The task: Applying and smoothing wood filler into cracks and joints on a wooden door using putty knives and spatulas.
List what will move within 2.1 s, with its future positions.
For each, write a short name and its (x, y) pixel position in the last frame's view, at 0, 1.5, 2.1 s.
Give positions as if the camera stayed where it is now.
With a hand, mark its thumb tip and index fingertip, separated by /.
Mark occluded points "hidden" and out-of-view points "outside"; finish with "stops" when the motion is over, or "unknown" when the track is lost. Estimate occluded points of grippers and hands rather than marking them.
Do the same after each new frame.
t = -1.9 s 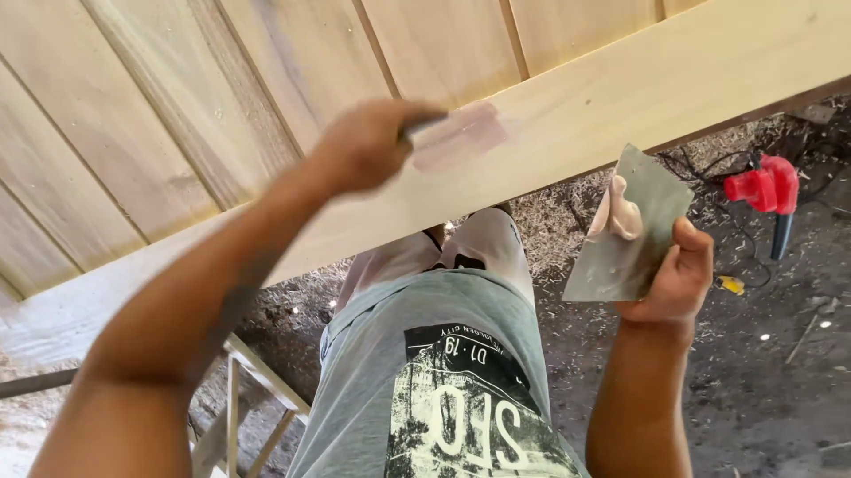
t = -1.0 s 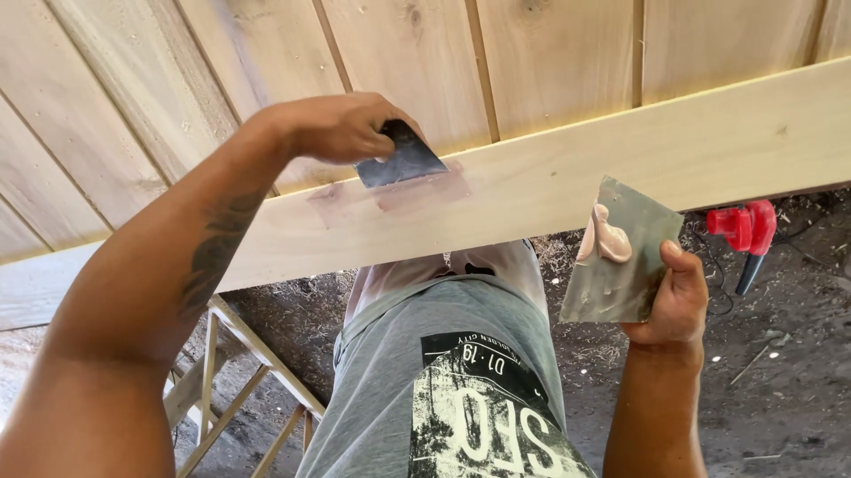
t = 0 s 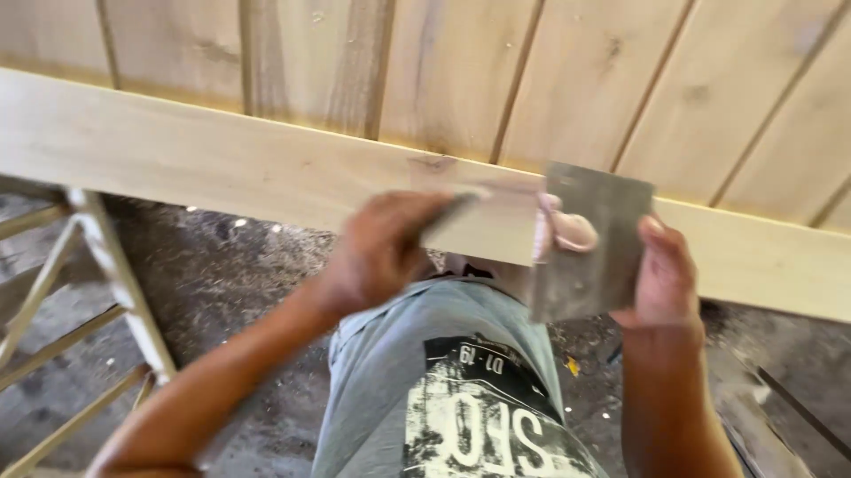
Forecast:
small dark metal putty scraper: (449, 212) (102, 283) (192, 263)
wide metal spatula plate with pink filler: (592, 242) (309, 162) (311, 253)
left hand: (418, 242)/(455, 196) (143, 334)/(114, 340) (222, 286)/(205, 277)
right hand: (658, 218)/(606, 192) (349, 163)/(300, 171) (319, 229)/(307, 187)

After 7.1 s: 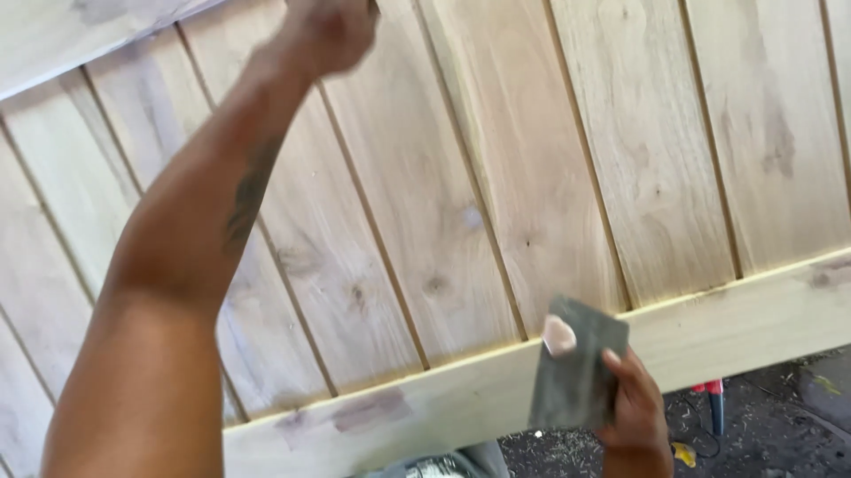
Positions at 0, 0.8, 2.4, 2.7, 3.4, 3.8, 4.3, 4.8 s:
small dark metal putty scraper: (372, 9) outside hidden hidden hidden (325, 267) (430, 391) (280, 244)
wide metal spatula plate with pink filler: (578, 365) outside (704, 370) (694, 371) (709, 398) (607, 338) (529, 360) (576, 356)
left hand: (377, 20)/(399, 3) outside unknown
right hand: (613, 357)/(585, 329) outside/(386, 452) (729, 350)/(703, 322) (727, 354)/(701, 329) (753, 380)/(726, 357) (634, 312)/(604, 292) (530, 328)/(505, 313) (590, 325)/(556, 309)

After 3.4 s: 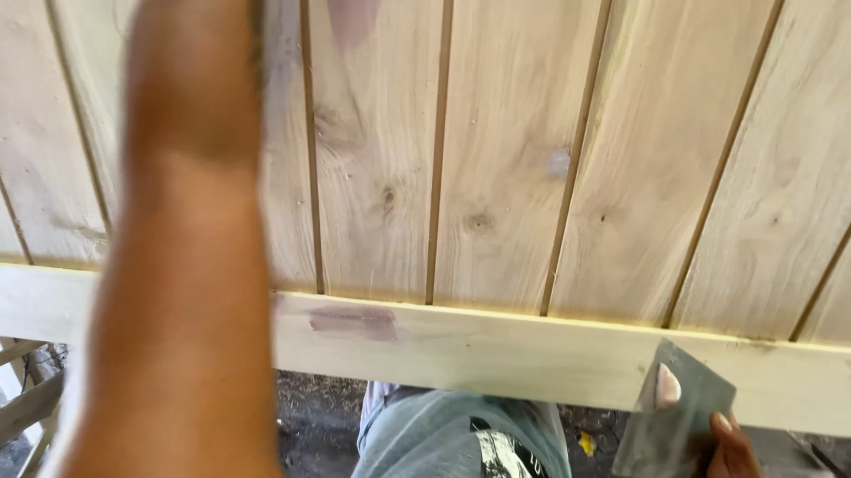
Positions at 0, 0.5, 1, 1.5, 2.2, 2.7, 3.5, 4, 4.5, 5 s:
small dark metal putty scraper: hidden (377, 134) (464, 316) (324, 88) (325, 100) (312, 109) (289, 124) (413, 246) (537, 395) (465, 311)
wide metal spatula plate with pink filler: (674, 412) (635, 329) (559, 322) (597, 334) (620, 346) (617, 351) (614, 356) (590, 332) (577, 325) (619, 356)
left hand: (354, 16)/(385, 17) (356, 130)/(387, 120) (464, 375)/(498, 356) (318, 101)/(320, 96) (323, 135)/(344, 122) unknown
right hand: (728, 413)/(709, 383) (683, 316)/(654, 284) (583, 292)/(552, 266) (634, 312)/(597, 281) (659, 329)/(622, 300) (653, 333)/(617, 306) (651, 338)/(613, 309) (630, 316)/(599, 295) (623, 321)/(574, 284) (684, 334)/(629, 289)

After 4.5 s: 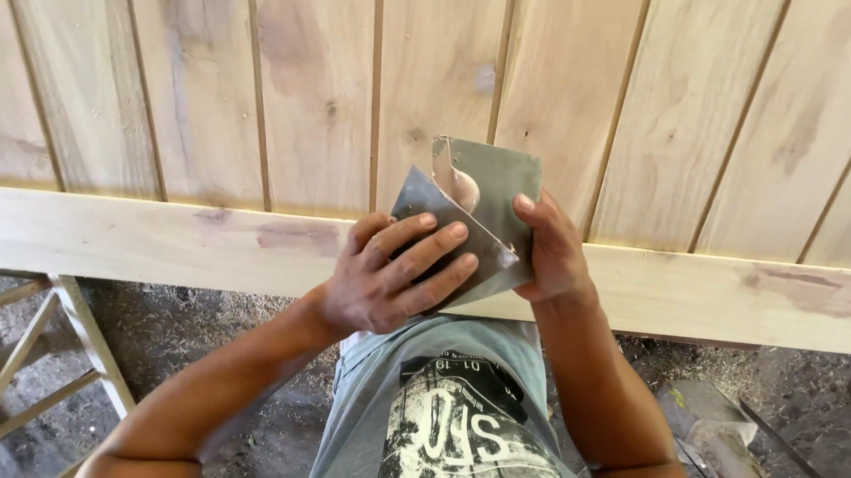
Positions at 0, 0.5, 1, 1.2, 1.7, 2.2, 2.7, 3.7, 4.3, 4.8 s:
small dark metal putty scraper: (445, 242) (385, 175) (446, 221) (471, 256) (518, 313) (421, 381) (478, 222) (516, 181) outside outside
wide metal spatula plate with pink filler: (492, 206) (528, 232) (516, 257) (514, 250) (540, 271) (544, 370) (629, 370) (746, 385) outside outside
left hand: (453, 277)/(471, 255) (369, 182)/(372, 154) (444, 209)/(444, 192) (470, 246)/(473, 231) (505, 360)/(543, 358) (423, 429)/(443, 427) (457, 231)/(502, 218) (495, 190)/(521, 170) (831, 476)/outside outside
right hand: (527, 193)/(491, 172) (575, 198)/(539, 177) (537, 223)/(507, 211) (539, 215)/(507, 212) (570, 278)/(530, 267) (577, 370)/(565, 318) (665, 381)/(654, 338) (789, 393)/(766, 356) outside outside

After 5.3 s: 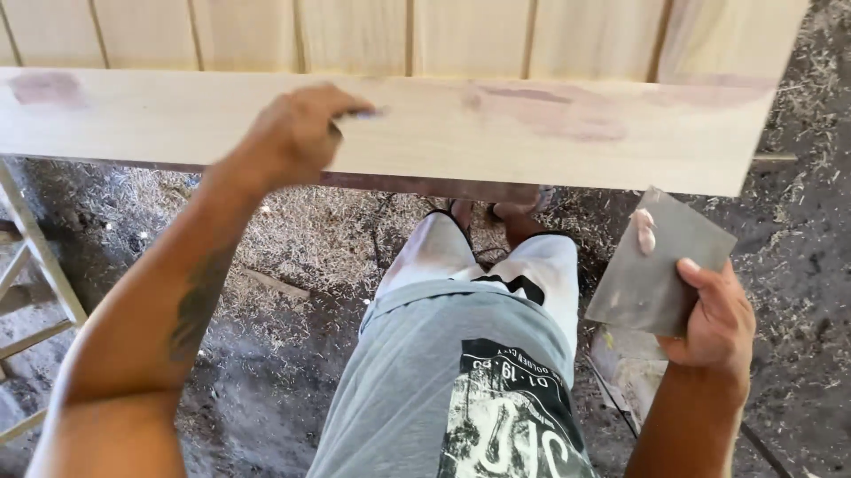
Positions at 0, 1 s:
wide metal spatula plate with pink filler: (657, 266) (589, 279)
left hand: (340, 126)/(377, 113) (329, 120)/(348, 106)
right hand: (691, 268)/(684, 234) (612, 277)/(612, 249)

